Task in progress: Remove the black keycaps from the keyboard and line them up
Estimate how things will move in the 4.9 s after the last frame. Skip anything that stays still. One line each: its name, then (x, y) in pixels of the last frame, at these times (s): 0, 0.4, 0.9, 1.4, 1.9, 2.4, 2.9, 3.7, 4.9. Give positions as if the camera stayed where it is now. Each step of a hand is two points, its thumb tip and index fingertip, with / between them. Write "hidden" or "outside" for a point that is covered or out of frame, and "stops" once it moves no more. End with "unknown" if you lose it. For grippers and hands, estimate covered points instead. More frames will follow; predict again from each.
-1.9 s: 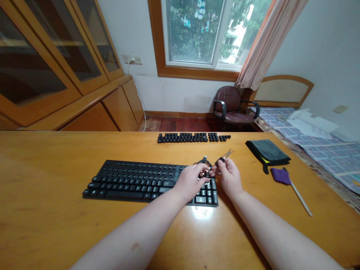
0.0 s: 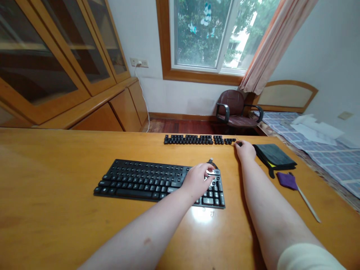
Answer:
wire keycap puller with black handle: (238, 143) (238, 144) (237, 143) (237, 143) (237, 143) (237, 143) (244, 141) (234, 165) (231, 170)
left hand: (213, 177)/(214, 171) (213, 177)/(214, 172) (213, 177)/(215, 172) (212, 177)/(214, 172) (212, 177)/(214, 172) (212, 178)/(214, 173) (215, 181)/(217, 174) (221, 192)/(221, 177) (221, 192)/(222, 179)
right hand: (236, 144)/(238, 143) (233, 145)/(237, 143) (235, 145)/(236, 142) (235, 145)/(235, 143) (235, 146)/(234, 143) (236, 145)/(235, 143) (241, 142)/(238, 141) (228, 166)/(225, 166) (224, 172)/(225, 174)

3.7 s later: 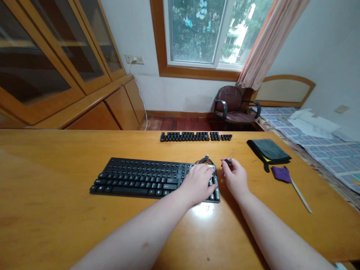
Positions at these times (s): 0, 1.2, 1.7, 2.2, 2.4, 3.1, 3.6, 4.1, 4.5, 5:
wire keycap puller with black handle: (228, 160) (225, 165) (227, 165) (225, 163) (224, 163) (225, 164) (224, 168) (223, 173) (229, 169) (237, 163)
long black keycap: hidden hidden hidden hidden hidden hidden hidden (215, 177) (215, 175) (209, 172)
left hand: (216, 187)/(216, 173) (216, 186)/(217, 174) (216, 187)/(216, 175) (217, 187)/(216, 174) (217, 187)/(215, 174) (216, 186)/(216, 173) (216, 186)/(217, 175) (217, 186)/(217, 176) (216, 187)/(217, 175) (213, 175)/(215, 171)
right hand: (222, 161)/(220, 161) (218, 167)/(220, 170) (218, 167)/(220, 171) (215, 167)/(218, 168) (215, 167)/(218, 169) (219, 165)/(218, 171) (217, 169)/(215, 171) (216, 174)/(213, 175) (222, 170)/(218, 172) (230, 163)/(225, 161)

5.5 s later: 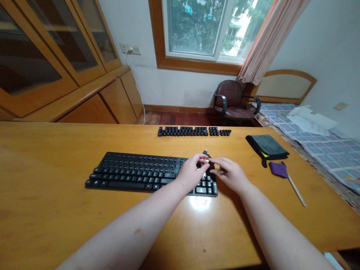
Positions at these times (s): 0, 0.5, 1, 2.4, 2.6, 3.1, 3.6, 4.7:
wire keycap puller with black handle: (222, 172) (232, 152) (237, 140) (245, 134) (243, 135) (237, 137) stops
long black keycap: (209, 163) hidden hidden (236, 133) (235, 134) (233, 136) stops
right hand: (214, 170)/(210, 160) (231, 154)/(231, 150) (238, 141)/(237, 138) (240, 135)/(240, 134) (238, 136)/(239, 134) (235, 140)/(235, 138) stops

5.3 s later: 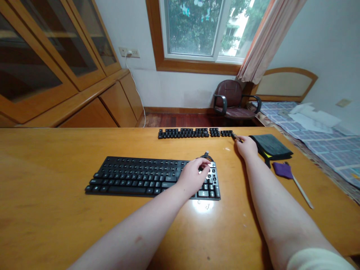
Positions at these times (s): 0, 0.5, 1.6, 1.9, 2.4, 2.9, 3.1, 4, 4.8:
wire keycap puller with black handle: (237, 138) (237, 138) (236, 138) (236, 138) (237, 138) (236, 152) (235, 163) (219, 165) (221, 170)
left hand: (208, 167)/(211, 165) (208, 167)/(211, 166) (209, 167)/(212, 165) (208, 168)/(211, 165) (208, 168)/(211, 166) (215, 179)/(215, 175) (216, 187)/(214, 176) (216, 189)/(211, 179) (215, 184)/(212, 179)

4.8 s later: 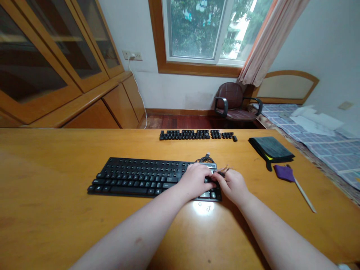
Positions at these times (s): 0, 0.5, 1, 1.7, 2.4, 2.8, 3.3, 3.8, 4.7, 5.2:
wire keycap puller with black handle: (222, 172) (228, 167) (232, 163) (233, 167) (233, 165) (232, 168) (229, 172) (231, 176) (219, 172) (240, 151)
small black keycap: (213, 178) (215, 175) (217, 170) (214, 170) (214, 168) (212, 169) (212, 170) (212, 169) (209, 170) (234, 153)
left hand: (216, 186)/(213, 181) (217, 183)/(214, 179) (214, 179)/(215, 172) (211, 174)/(213, 169) (209, 172)/(211, 166) (209, 173)/(212, 168) (210, 174)/(212, 168) (210, 172)/(212, 167) (208, 174)/(212, 158) (210, 174)/(210, 157)
right hand: (214, 174)/(213, 178) (219, 169)/(217, 175) (223, 164)/(218, 169) (223, 167)/(217, 168) (224, 163)/(217, 165) (221, 169)/(217, 168) (216, 173)/(216, 171) (217, 173)/(216, 173) (213, 174)/(209, 167) (233, 154)/(234, 152)

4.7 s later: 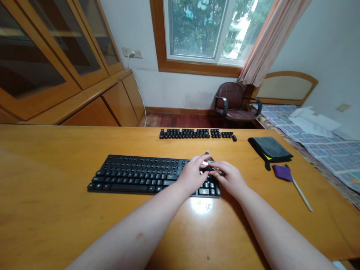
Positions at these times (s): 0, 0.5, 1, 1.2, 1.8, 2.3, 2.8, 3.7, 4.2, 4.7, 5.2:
wire keycap puller with black handle: (218, 171) (239, 151) (234, 140) (235, 139) (234, 138) (235, 138) (238, 137) (236, 138) (236, 137) (236, 137) (246, 134)
small black keycap: (209, 169) (234, 152) (230, 141) stops
right hand: (212, 172)/(208, 166) (232, 154)/(234, 152) (231, 142)/(232, 142) (231, 141)/(232, 141) (231, 140)/(233, 139) (231, 139)/(233, 138) (236, 138)/(237, 137) (235, 140)/(233, 137) (233, 140)/(233, 138) (232, 139)/(233, 138) (244, 135)/(241, 136)

